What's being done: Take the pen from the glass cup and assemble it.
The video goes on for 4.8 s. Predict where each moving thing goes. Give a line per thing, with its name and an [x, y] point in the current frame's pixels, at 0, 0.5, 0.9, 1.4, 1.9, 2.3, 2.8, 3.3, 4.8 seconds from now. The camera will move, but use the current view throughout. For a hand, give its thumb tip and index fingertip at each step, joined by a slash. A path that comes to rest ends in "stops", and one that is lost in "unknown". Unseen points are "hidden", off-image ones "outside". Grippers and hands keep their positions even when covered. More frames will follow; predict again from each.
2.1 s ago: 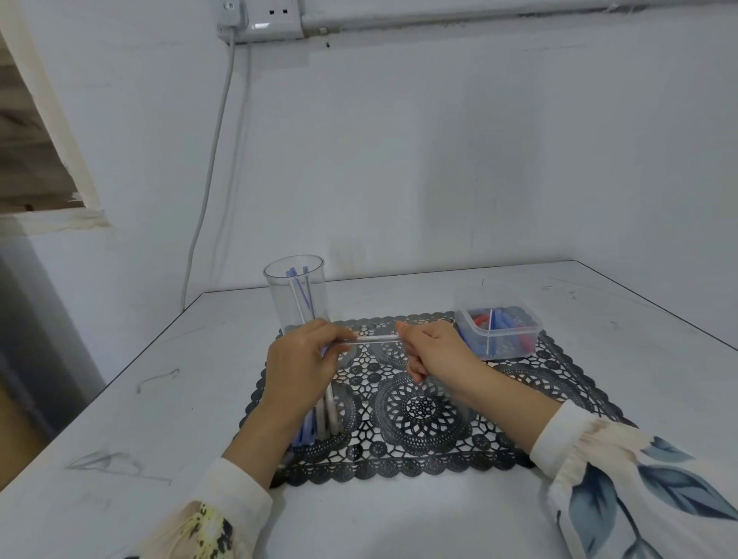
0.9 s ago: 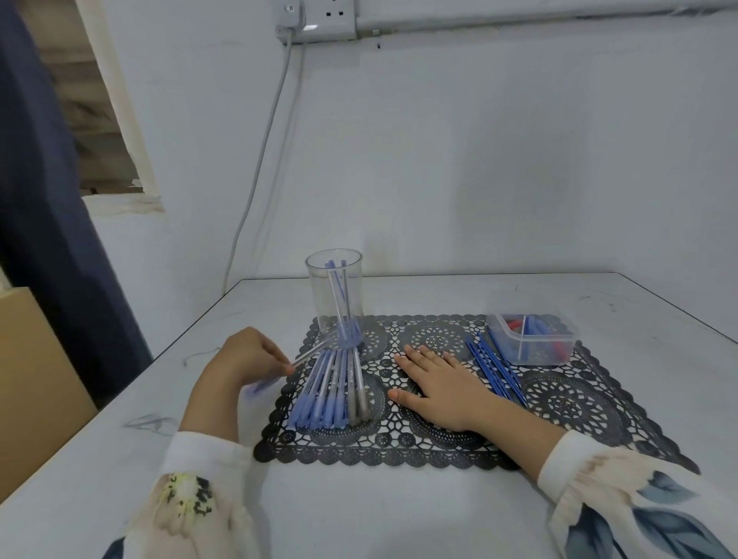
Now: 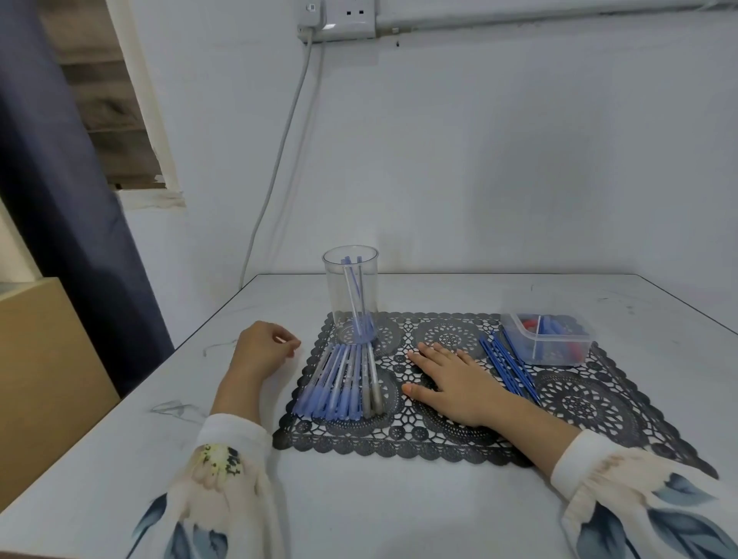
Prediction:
clear pen with blue cap: [354, 301] [354, 301] [354, 301] [349, 300] [347, 291] [355, 224] [401, 314] [420, 334] [413, 361]
left hand: [297, 342]/[297, 346] [317, 340]/[314, 327] [317, 339]/[315, 325] [317, 337]/[314, 326] [312, 327]/[316, 327] [336, 293]/[329, 269] [391, 309]/[384, 298] [419, 339]/[405, 330] [422, 356]/[400, 370]
right hand: [404, 384]/[408, 347] [363, 256]/[351, 251] [354, 254]/[349, 246] [342, 270]/[345, 256] [336, 244]/[341, 250] [361, 205]/[360, 210] [439, 305]/[435, 299] [460, 323]/[452, 345] [460, 361]/[423, 344]

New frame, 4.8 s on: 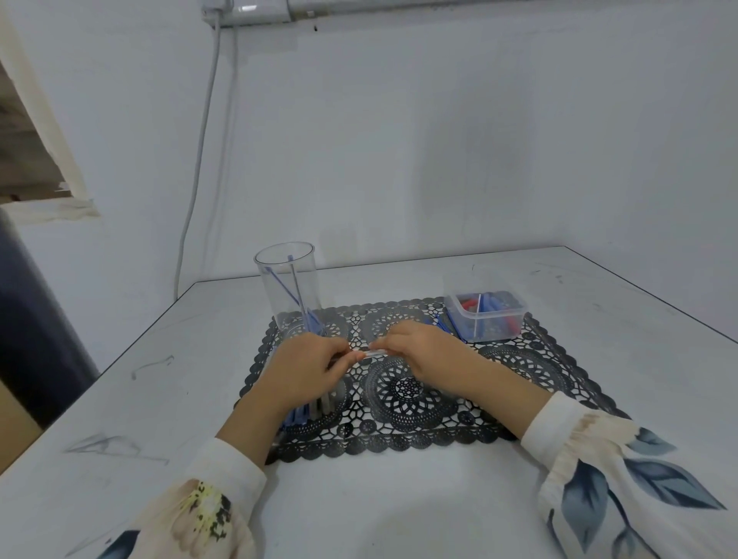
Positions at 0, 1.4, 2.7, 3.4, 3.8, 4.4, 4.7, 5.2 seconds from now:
clear pen with blue cap: [356, 355] [360, 341] [350, 329] [350, 331] [348, 328] stops
left hand: [364, 349]/[345, 366] [363, 338]/[340, 362] [346, 318]/[335, 339] [346, 322]/[336, 343] [340, 322]/[332, 342] [332, 317]/[323, 342] [334, 318]/[325, 341] [339, 322]/[329, 339]
right hand: [404, 349]/[366, 336] [392, 338]/[384, 323] [395, 319]/[391, 319] [397, 325]/[383, 315] [390, 324]/[386, 294] [386, 358]/[372, 359] [388, 365]/[365, 357] [397, 327]/[387, 309]

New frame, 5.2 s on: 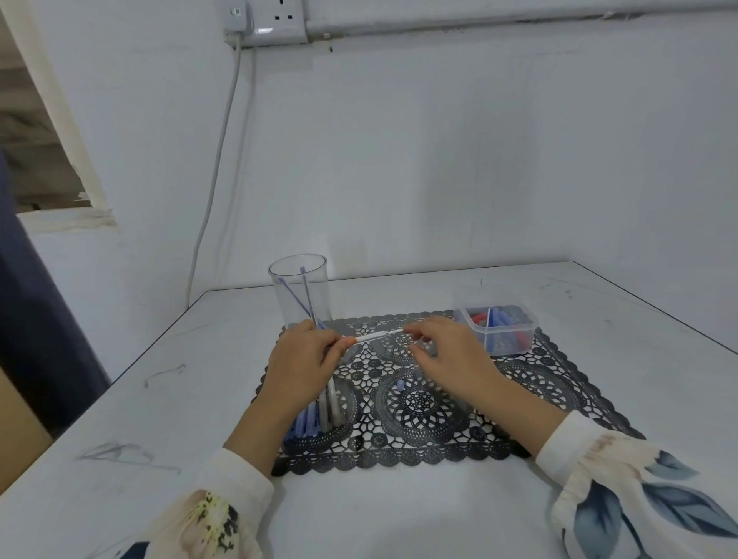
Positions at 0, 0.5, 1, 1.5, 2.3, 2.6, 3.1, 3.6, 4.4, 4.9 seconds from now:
white pen refill: hidden hidden [408, 341] [412, 324] [456, 376] [459, 376] [460, 369] stops
left hand: [351, 334]/[340, 351] [358, 340]/[348, 351] [356, 338]/[349, 349] [347, 341]/[349, 342] stops
right hand: [408, 340]/[397, 322] [402, 350]/[382, 324] [413, 349]/[409, 339] [466, 320]/[447, 312] [440, 345]/[431, 350] [442, 345]/[433, 350] [492, 298]/[478, 296] [478, 319]/[494, 312] [477, 321]/[490, 316] [461, 295]/[444, 287]

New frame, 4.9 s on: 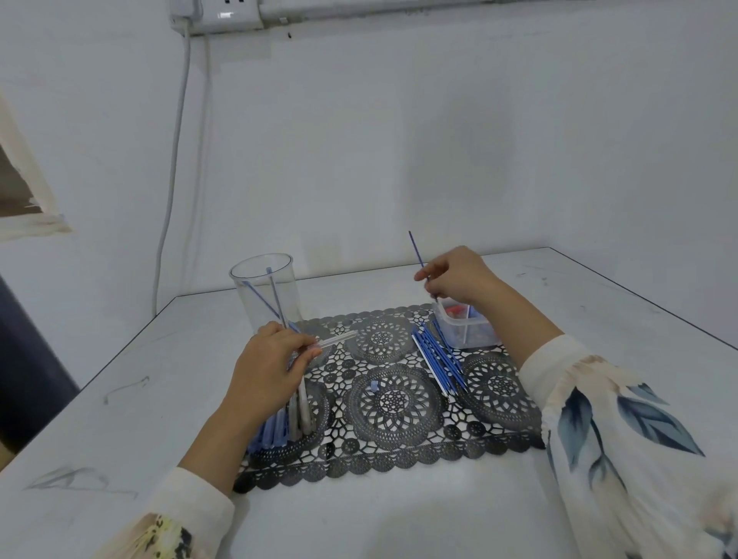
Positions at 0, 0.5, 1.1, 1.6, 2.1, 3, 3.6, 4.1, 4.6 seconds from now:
blue pen refill: [423, 264] [384, 298] [405, 306] [405, 307] [403, 309] [358, 327] [340, 339] [335, 339] [328, 336]
right hand: [434, 288]/[416, 282] [385, 307]/[371, 300] [405, 321]/[361, 311] [403, 318]/[361, 311] [397, 319]/[357, 311] [374, 319]/[377, 313] [383, 336]/[355, 321] [383, 321]/[359, 300] [355, 392]/[355, 382]

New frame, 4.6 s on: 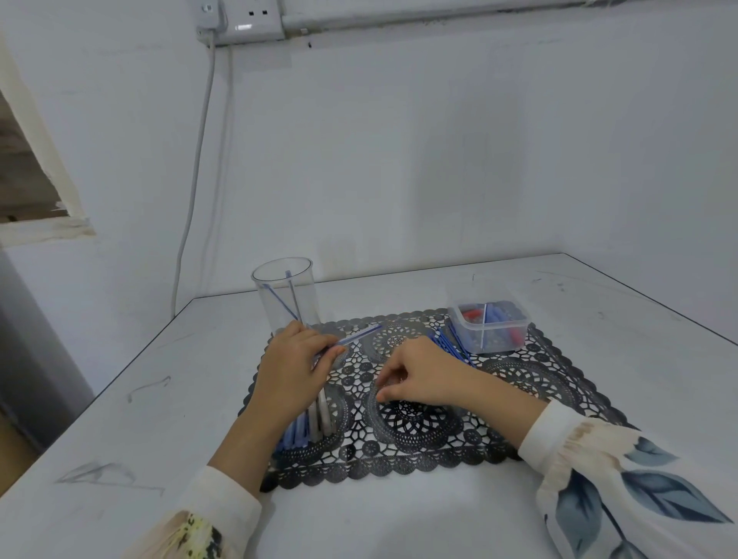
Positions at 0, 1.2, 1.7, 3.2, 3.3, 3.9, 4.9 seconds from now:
clear pen with blue cap: [340, 342] [353, 348] [352, 345] [356, 347] [354, 343] [354, 341] [285, 311]
small blue pen end plug: [381, 394] [394, 329] [394, 326] hidden hidden hidden hidden
left hand: [341, 344]/[340, 341] [355, 351]/[354, 348] [352, 346]/[354, 344] [355, 347]/[360, 340] [352, 345]/[357, 339] [351, 341]/[355, 337] [284, 316]/[279, 310]
right hand: [374, 395]/[373, 385] [394, 335]/[391, 322] [392, 325]/[387, 328] [393, 317]/[400, 344] [391, 320]/[394, 338] [392, 318]/[391, 333] [348, 403]/[349, 363]

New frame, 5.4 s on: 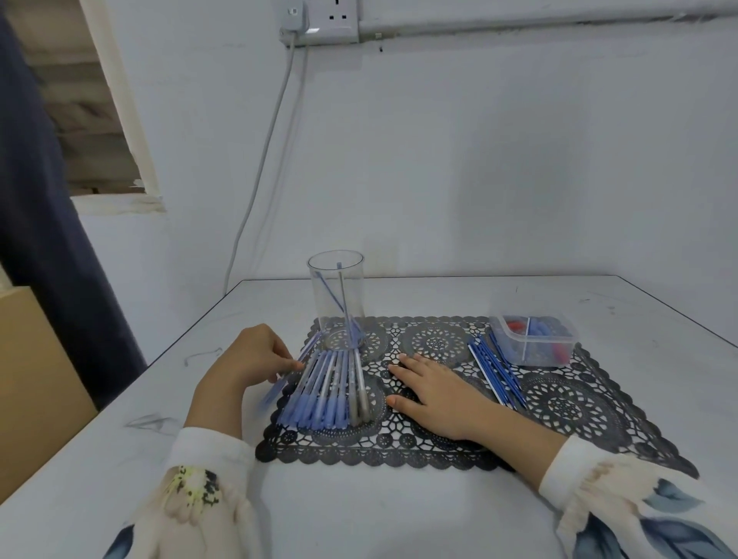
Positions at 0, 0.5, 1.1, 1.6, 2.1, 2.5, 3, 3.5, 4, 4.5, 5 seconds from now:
clear pen with blue cap: [291, 369] [290, 388] [291, 388] [291, 388] [291, 388] [291, 388] hidden hidden hidden hidden hidden
clear pen with blue cap: [346, 303] [346, 303] [346, 303] [342, 304] [340, 302] [350, 229] [396, 313] [409, 341] stops
left hand: [304, 367]/[293, 371] [297, 368]/[290, 379] [294, 345]/[291, 334] [290, 344]/[290, 331] [290, 344]/[290, 332] [294, 344]/[291, 335] [346, 304]/[343, 287] [399, 350]/[393, 339] [396, 341]/[397, 339] stops
right hand: [387, 396]/[387, 358] [386, 395]/[386, 358] [370, 281]/[358, 280] [337, 263]/[333, 261] [334, 264]/[327, 261] [363, 215]/[359, 207] [432, 296]/[436, 280] [447, 337]/[446, 330] [454, 339]/[446, 326] [447, 333]/[441, 327] [450, 336]/[443, 335]

